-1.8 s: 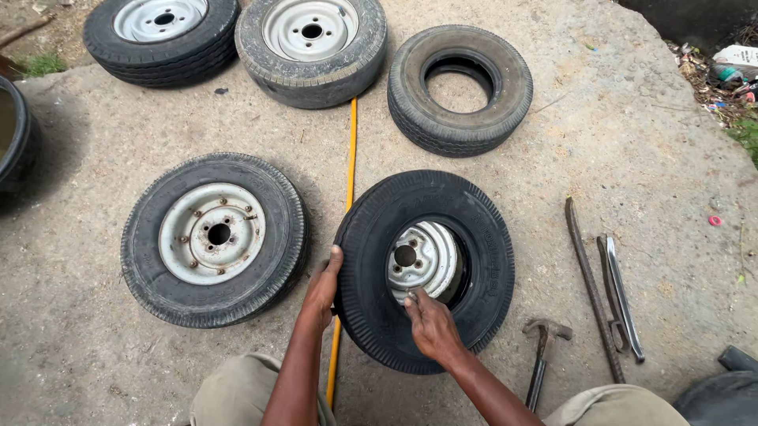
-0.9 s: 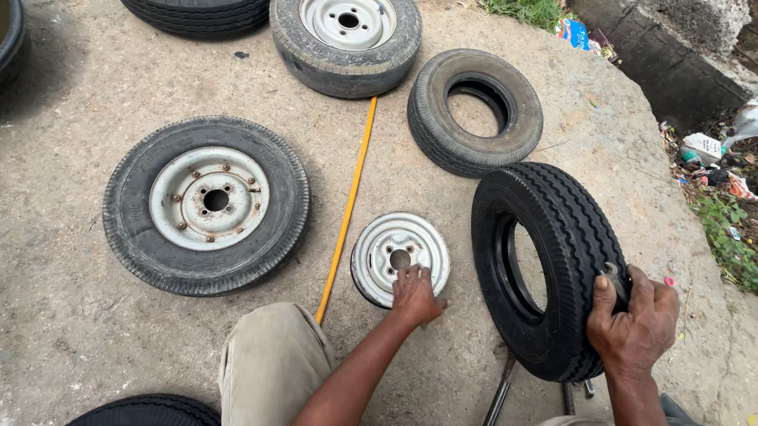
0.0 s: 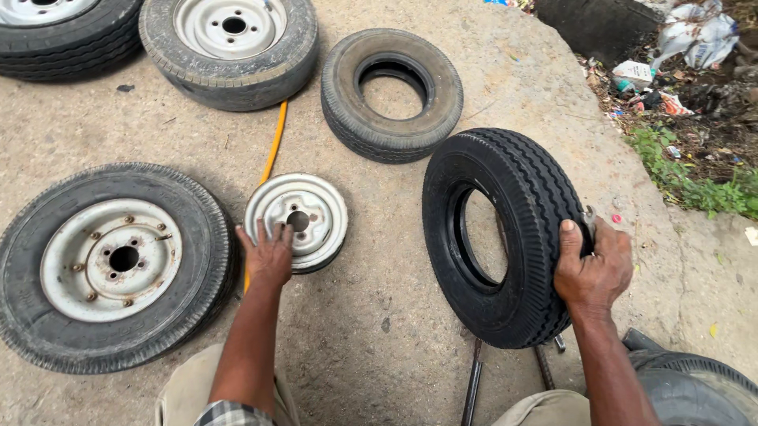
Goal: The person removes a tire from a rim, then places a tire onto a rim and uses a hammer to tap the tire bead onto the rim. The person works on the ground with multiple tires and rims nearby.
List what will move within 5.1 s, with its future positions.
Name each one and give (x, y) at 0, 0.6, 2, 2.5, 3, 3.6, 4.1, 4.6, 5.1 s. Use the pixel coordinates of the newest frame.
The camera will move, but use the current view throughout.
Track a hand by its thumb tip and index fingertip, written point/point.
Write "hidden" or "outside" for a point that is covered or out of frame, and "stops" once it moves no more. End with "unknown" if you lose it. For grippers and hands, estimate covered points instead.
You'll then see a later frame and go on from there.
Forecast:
new black tire: (506, 238) (484, 268) (381, 358) (376, 353) stops
bare white wheel rim: (297, 221) (282, 227) stops
small metal wrench: (590, 222) (575, 267) (473, 348) (432, 355) (424, 387) (459, 367) (436, 409) (440, 411) (422, 358)
left hand: (282, 254)/(292, 221) (510, 262)/(512, 166) (318, 363)/(283, 368) (142, 312)/(107, 303) (168, 353)/(134, 298) (167, 354)/(130, 308) unknown
right hand: (568, 232)/(594, 230) (559, 273)/(575, 250) (462, 347)/(460, 349) (427, 358)/(428, 363) (420, 388)/(428, 387) (460, 383)/(464, 380) (438, 422)/(440, 416) (444, 425)/(447, 418) (428, 365)/(429, 359)

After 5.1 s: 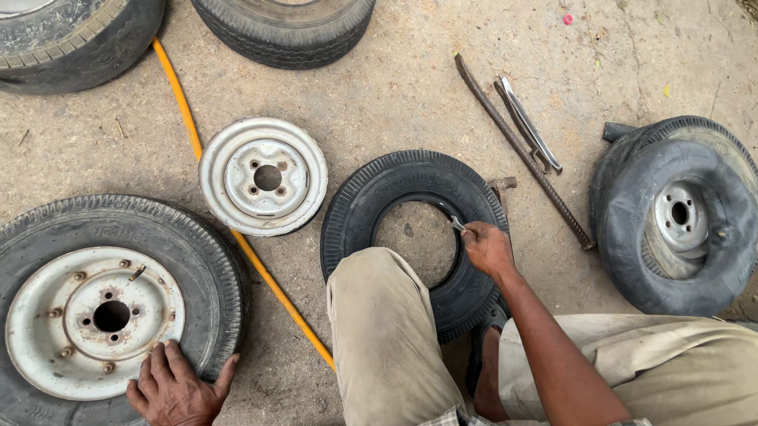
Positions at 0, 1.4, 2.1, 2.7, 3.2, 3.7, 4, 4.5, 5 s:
small metal wrench: (459, 226) (424, 207) (411, 224) (413, 209) (414, 214) (418, 215) (413, 215) (404, 218) (379, 219)
left hand: (233, 356)/(167, 344) (236, 357)/(172, 347) (232, 350)/(158, 335) (384, 192)/(385, 206) (362, 196)/(385, 206) (364, 201)/(386, 212) (359, 201)/(385, 216) (353, 210)/(374, 218) (325, 215)/(316, 228)
right hand: (469, 228)/(465, 224) (423, 207)/(437, 196) (419, 205)/(420, 207) (409, 207)/(410, 210) (412, 208)/(416, 212) (415, 211)/(416, 224) (409, 212)/(408, 220) (399, 213)/(401, 224) (379, 216)/(385, 219)

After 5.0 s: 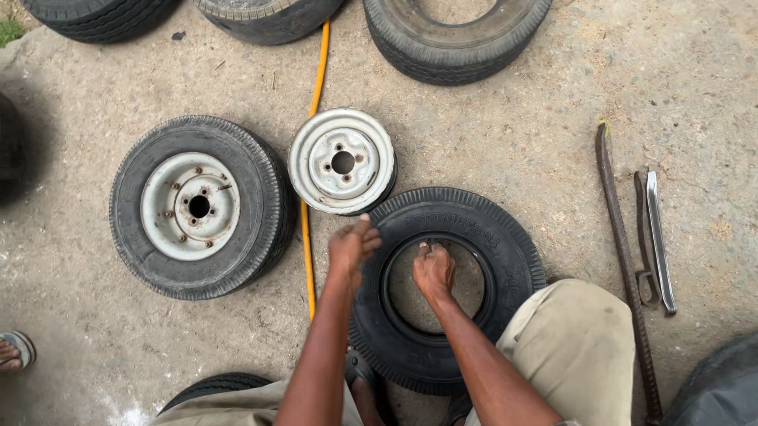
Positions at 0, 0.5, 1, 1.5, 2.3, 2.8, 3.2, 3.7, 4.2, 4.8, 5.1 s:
small metal wrench: (428, 246) (440, 247) (439, 256) (524, 324) (528, 199) (486, 209) (479, 213) (500, 232) (509, 237) (507, 234) (506, 243)
left hand: (367, 216)/(362, 223) (257, 195)/(237, 181) (278, 251)/(241, 207) (282, 254)/(248, 213) (285, 253)/(252, 211) (288, 253)/(259, 210) stops
right hand: (427, 244)/(434, 250) (436, 246)/(438, 255) (428, 251)/(443, 255) (509, 323)/(514, 333) (526, 209)/(517, 219) (489, 217)/(482, 225) (479, 223)/(477, 231) (498, 234)/(498, 244) (510, 243)/(508, 251) (508, 240)/(505, 250) (508, 248)/(503, 258)

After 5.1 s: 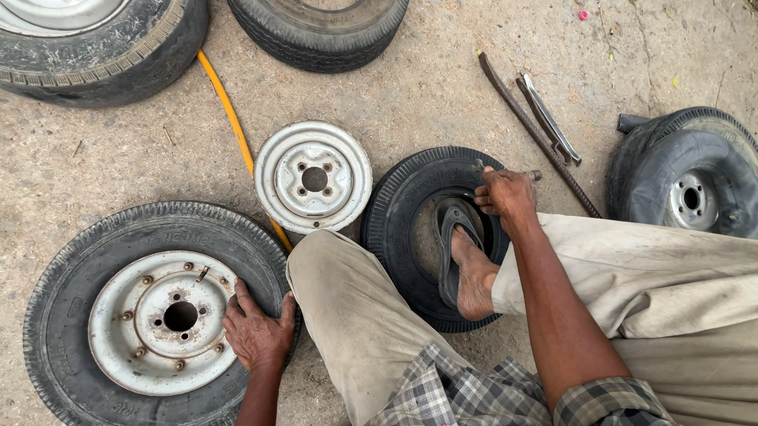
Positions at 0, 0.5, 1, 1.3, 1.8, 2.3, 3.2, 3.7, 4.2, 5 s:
small metal wrench: (481, 168) (483, 164) (490, 151) (484, 154) (470, 160) (466, 165) (441, 207) (433, 208) (441, 208) (448, 219)
left hand: (293, 297)/(235, 282) (288, 300)/(230, 285) (291, 296)/(232, 281) (292, 296)/(233, 281) (293, 295)/(236, 280) (292, 296)/(235, 281) (280, 308)/(222, 293) (337, 234)/(323, 225) (393, 201)/(422, 219) (378, 206)/(421, 210)
right hand: (487, 170)/(482, 181) (491, 168)/(486, 176) (501, 155)/(494, 165) (494, 158)/(487, 167) (477, 163)/(472, 173) (475, 166)/(469, 176) (440, 203)/(439, 199) (431, 202)/(431, 205) (440, 197)/(436, 209) (446, 209)/(441, 214)

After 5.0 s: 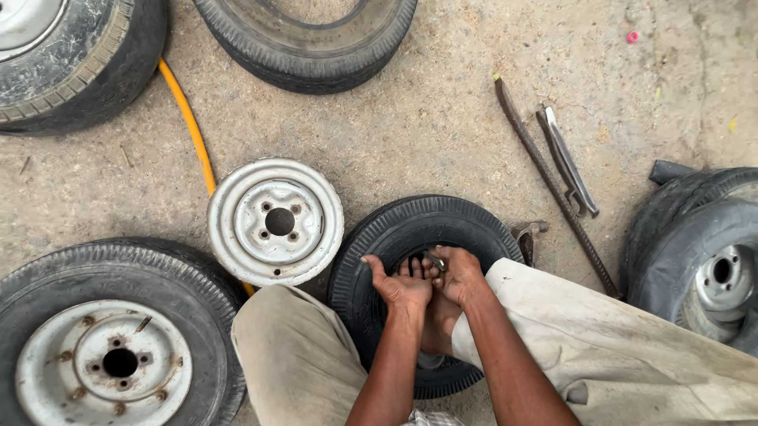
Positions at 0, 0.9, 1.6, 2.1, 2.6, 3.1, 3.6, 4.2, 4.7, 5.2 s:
small metal wrench: (437, 263) (404, 276) (395, 284) (395, 285) hidden hidden hidden hidden hidden (428, 265)
left hand: (355, 250)/(408, 251) (381, 264)/(402, 264) (371, 279)/(405, 277) (371, 285)/(393, 275) (372, 293)/(390, 283) (374, 289)/(396, 280) (381, 280)/(403, 276) (357, 278)/(387, 279) (360, 274)/(388, 275) (359, 263)/(394, 268)
right hand: (436, 251)/(430, 256) (409, 262)/(405, 261) (409, 257)/(402, 257) (401, 247)/(393, 248) (400, 257)/(390, 254) (402, 262)/(394, 256) (415, 256)/(408, 252) (421, 270)/(422, 272) (422, 273)/(423, 276) (425, 255)/(423, 259)

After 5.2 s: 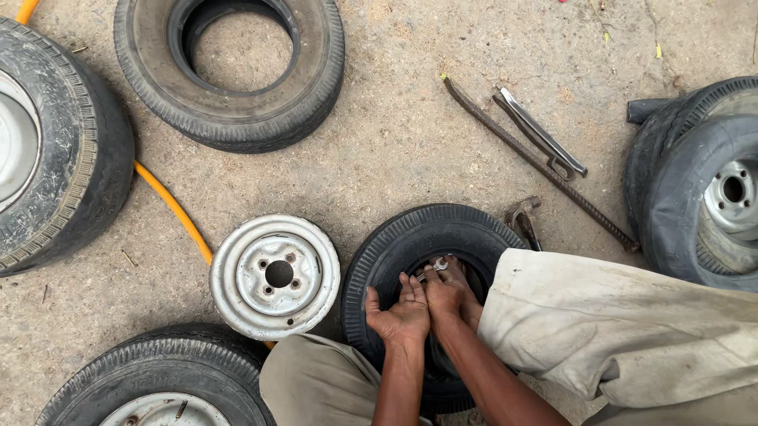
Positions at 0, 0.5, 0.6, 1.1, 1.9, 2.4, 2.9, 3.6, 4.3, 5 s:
small metal wrench: (435, 269) (423, 278) (427, 275) (429, 278) (432, 274) (436, 288) (440, 268) (439, 275) (411, 288) (408, 298)
left hand: (367, 287)/(404, 280) (388, 290)/(409, 286) (389, 292)/(410, 288) (394, 292)/(412, 290) (400, 293)/(412, 292) (380, 277)/(409, 271) (363, 276)/(413, 260) (362, 277)/(417, 268) (391, 285)/(416, 283) (389, 297)/(405, 297)
right hand: (429, 260)/(428, 264) (433, 279)/(431, 257) (433, 275)/(431, 254) (432, 273)/(429, 263) (423, 270)/(421, 276) (418, 269)/(416, 272) (431, 254)/(425, 265) (430, 265)/(425, 267) (416, 281)/(411, 285) (410, 284)/(403, 288)

